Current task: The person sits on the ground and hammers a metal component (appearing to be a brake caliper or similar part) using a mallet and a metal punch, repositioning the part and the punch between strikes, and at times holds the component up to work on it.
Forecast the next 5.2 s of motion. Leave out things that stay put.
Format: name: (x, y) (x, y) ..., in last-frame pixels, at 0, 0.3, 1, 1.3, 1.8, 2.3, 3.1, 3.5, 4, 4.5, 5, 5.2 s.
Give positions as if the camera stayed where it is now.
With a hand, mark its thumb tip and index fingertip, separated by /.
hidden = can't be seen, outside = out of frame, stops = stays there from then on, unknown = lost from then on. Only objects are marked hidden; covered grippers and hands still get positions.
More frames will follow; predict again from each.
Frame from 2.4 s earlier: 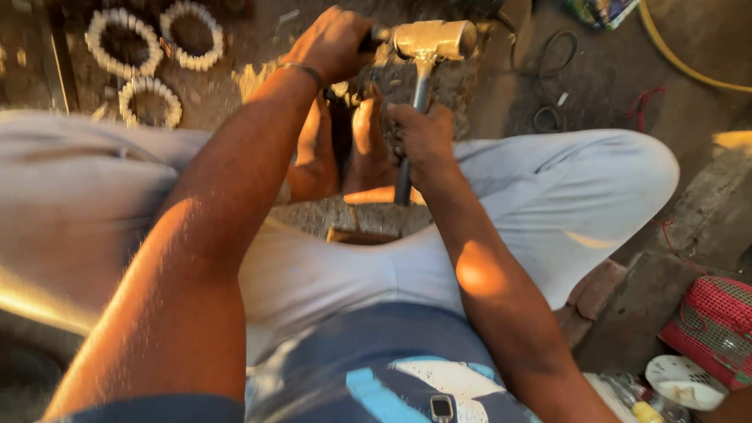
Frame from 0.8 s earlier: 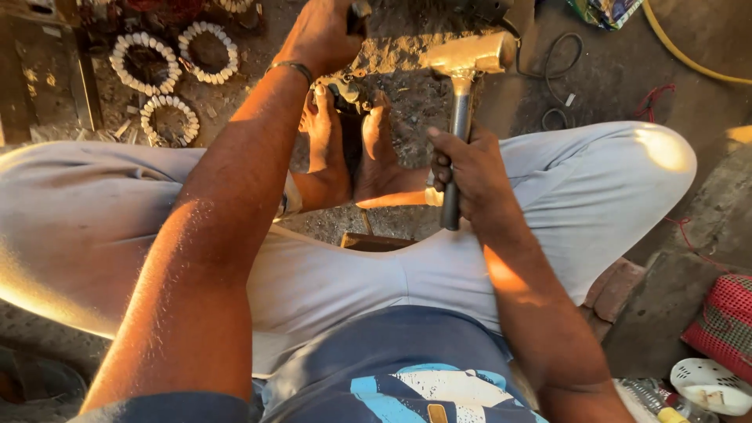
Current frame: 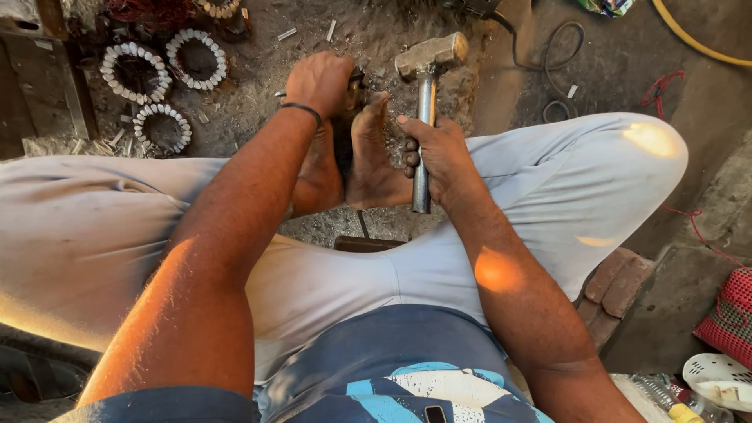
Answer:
steel-handled hammer: (427, 96) (427, 101) (423, 105) (419, 106) (409, 102) (422, 98) (411, 106) (415, 104) (413, 111) (409, 115) (398, 106) (394, 103)
metal punch: (354, 78) (343, 35) (357, 23) (357, 42) (345, 61) (338, 53) (347, 42) (339, 37) (353, 44) (376, 76) (340, 3) (323, 25)
left hand: (342, 86)/(343, 72) (345, 54)/(338, 40) (373, 39)/(365, 28) (359, 64)/(368, 48) (350, 83)/(358, 68) (355, 79)/(363, 60) (344, 65)/(345, 52) (337, 67)/(337, 54) (332, 79)/(335, 57) (346, 91)/(345, 77) (350, 35)/(350, 26) (344, 39)/(342, 24)
right hand: (404, 119)/(412, 126) (404, 121)/(416, 128) (400, 121)/(412, 129) (397, 121)/(410, 130) (389, 119)/(404, 127) (397, 116)/(409, 125) (390, 126)/(402, 136) (392, 122)/(406, 132) (391, 125)/(406, 135) (387, 128)/(403, 139) (377, 122)/(392, 134) (375, 125)/(388, 135)

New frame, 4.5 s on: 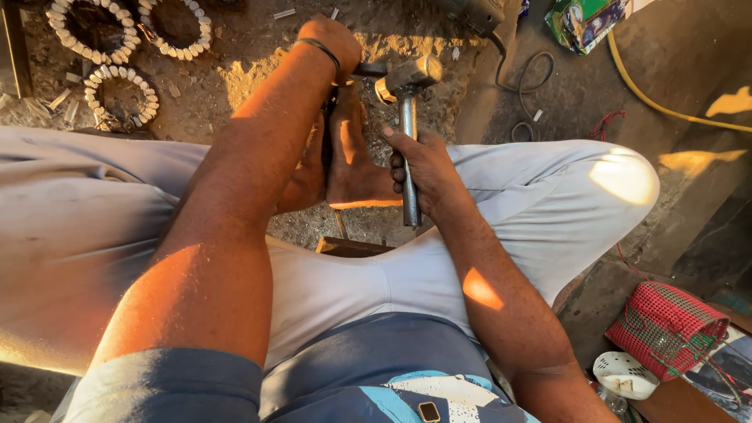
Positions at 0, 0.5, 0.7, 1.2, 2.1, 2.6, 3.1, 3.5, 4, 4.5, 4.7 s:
steel-handled hammer: (409, 119) (402, 109) (397, 106) (400, 105) (405, 93) (583, 107) (596, 54) (411, 83) (416, 54) (430, 36) (423, 33)
metal punch: (367, 71) outside (324, 9) (316, 28) (349, 58) (351, 57) (351, 56) (346, 54) (311, 5) (306, 14) (316, 37)
left hand: (334, 82)/(334, 67) (355, 26)/(355, 17) (346, 28)/(344, 12) (346, 18)/(351, 13) (366, 65)/(374, 51) (364, 65)/(376, 53) (361, 61)/(372, 50) (366, 59)/(377, 43) (334, 19)/(344, 19) (333, 28)/(341, 20) (332, 39)/(342, 30)
right hand: (387, 129)/(398, 142) (380, 123)/(390, 136) (377, 125)/(386, 137) (380, 120)/(391, 136) (377, 115)/(390, 118) (430, 118)/(433, 128) (464, 103)/(465, 124) (389, 110)/(397, 123) (389, 78)/(394, 93) (408, 66)/(419, 76) (401, 71)/(413, 68)

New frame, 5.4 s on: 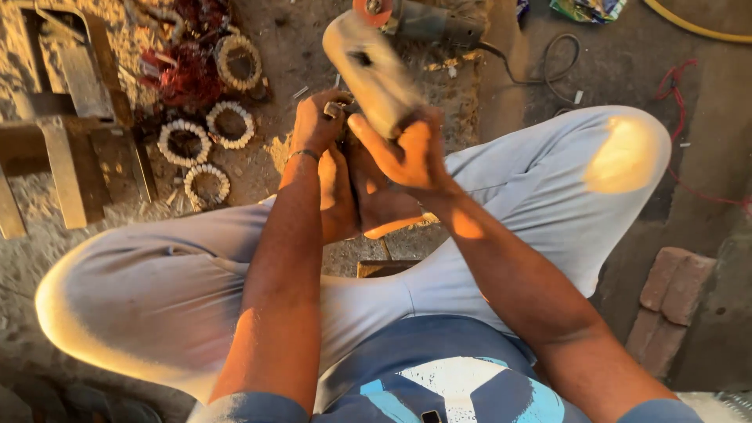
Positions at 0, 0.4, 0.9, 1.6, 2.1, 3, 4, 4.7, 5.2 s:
steel-handled hammer: (382, 100) (371, 110) (382, 85) (395, 88) (395, 89) (388, 89) (377, 108) (374, 102) (371, 103)
metal punch: (333, 112) (325, 104) (288, 75) (292, 112) (280, 108) (287, 110) (264, 85) (279, 119) (288, 120)
left hand: (340, 107)/(348, 93) (333, 95)/(339, 86) (297, 78)/(301, 69) (308, 123)/(310, 115) (291, 117)/(295, 108) (307, 108)/(302, 116) (283, 65)/(281, 79) (299, 96)/(297, 88) (305, 105)/(301, 107)
right hand: (359, 146)/(363, 128) (362, 137)/(381, 136) (359, 109)/(375, 118) (367, 101)/(383, 117) (370, 103)/(383, 118) (367, 111)/(383, 117) (369, 133)/(381, 137) stops

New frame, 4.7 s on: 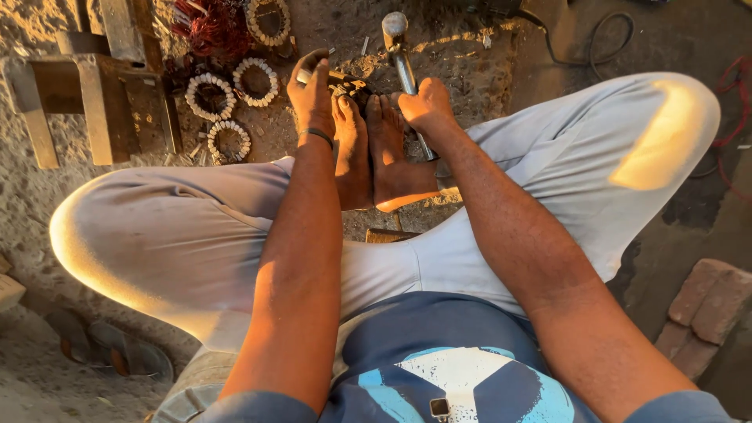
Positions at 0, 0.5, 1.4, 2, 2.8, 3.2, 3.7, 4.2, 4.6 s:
steel-handled hammer: (403, 68) (400, 68) (399, 71) (410, 72) (413, 72) (420, 77) (413, 78) (421, 77) (425, 78)
metal punch: (304, 78) (314, 80) (301, 87) (348, 60) (370, 78) (360, 36) (329, 27) (365, 49) (396, 61)
left hand: (326, 55)/(325, 46) (332, 66)/(328, 68) (323, 58)/(322, 59) (348, 60)/(344, 50) (356, 70)/(361, 61) (354, 46)/(356, 35) (351, 19)/(343, 30) (373, 44)/(366, 40) (402, 73)/(399, 63)
right hand: (394, 95)/(410, 98) (391, 95)/(406, 101) (393, 97)/(408, 104) (403, 98)/(421, 101) (407, 97)/(419, 104) (413, 100)/(423, 107) (404, 102)/(417, 108) (411, 102)/(426, 109) (420, 102)/(428, 107)

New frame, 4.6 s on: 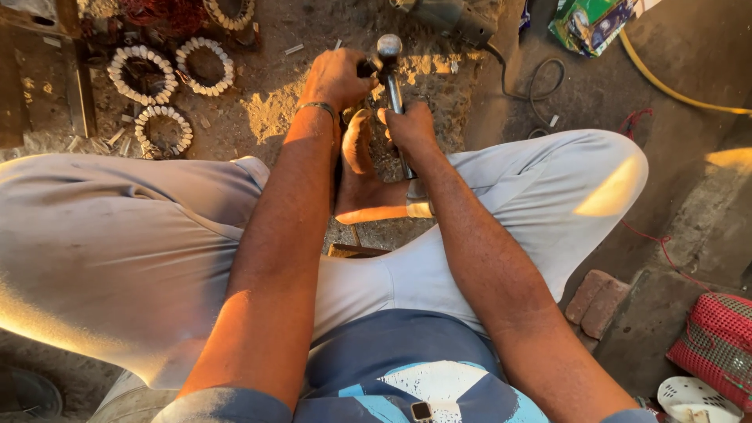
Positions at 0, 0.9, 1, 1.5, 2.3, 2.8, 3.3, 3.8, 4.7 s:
steel-handled hammer: (394, 90) (435, 69) (449, 65) (451, 52) (478, 88) (448, 74) (434, 68) (443, 63) (435, 79)
metal punch: (367, 68) (413, 82) (425, 83) (428, 87) hidden hidden hidden (419, 59) (407, 52)
dark metal caliper-like component: (356, 106) (337, 79) (339, 78) (342, 76) (335, 83) (314, 66) (314, 67) (315, 67) hidden
left hand: (373, 81)/(369, 70) (413, 76)/(414, 67) (420, 82)/(422, 72) (417, 94)/(422, 79) (404, 93)/(413, 89) (413, 70)/(416, 56) (420, 71)/(423, 56) (413, 68)/(413, 48) (406, 53)/(399, 40)
right hand: (387, 113)/(393, 120) (423, 93)/(426, 98) (438, 88)/(438, 90) (445, 79)/(446, 86) (474, 114)/(473, 131) (455, 105)/(460, 121) (449, 103)/(456, 118) (445, 107)/(452, 116) (434, 107)/(440, 125)

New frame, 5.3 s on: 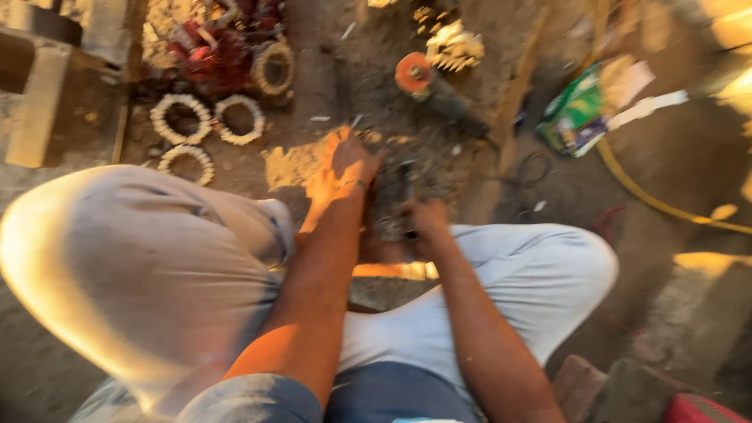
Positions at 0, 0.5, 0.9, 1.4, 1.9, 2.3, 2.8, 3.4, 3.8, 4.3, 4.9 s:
steel-handled hammer: (408, 197) (375, 231) (375, 231) (375, 231) (375, 231) (375, 231) (375, 231) (375, 231) (367, 206) (381, 206) (403, 178)
metal punch: hidden hidden hidden hidden (384, 120) (383, 111) (384, 123) (372, 110) (365, 102) hidden hidden
dark metal caliper-like component: hidden (369, 108) (410, 80) (383, 178) (394, 172) (394, 158) (397, 172) (393, 177) (406, 154) (409, 79) (342, 74)
left hand: (385, 143)/(344, 122) (370, 73)/(358, 69) (441, 71)/(429, 39) (406, 107)/(409, 107) (400, 128)/(402, 125) (403, 125)/(401, 114) (404, 126)/(409, 133) (392, 114)/(404, 139) (404, 85)/(426, 114) (422, 35)/(424, 39) (340, 33)/(336, 76)
right hand: (402, 204)/(404, 210) (387, 192)/(389, 195) (406, 170)/(400, 173) (380, 217)/(373, 177) (382, 198)/(372, 191) (392, 203)/(416, 204) (423, 189)/(411, 186) (436, 192)/(435, 178) (364, 190)/(380, 191) (367, 180)/(367, 182) (401, 181)/(401, 173)

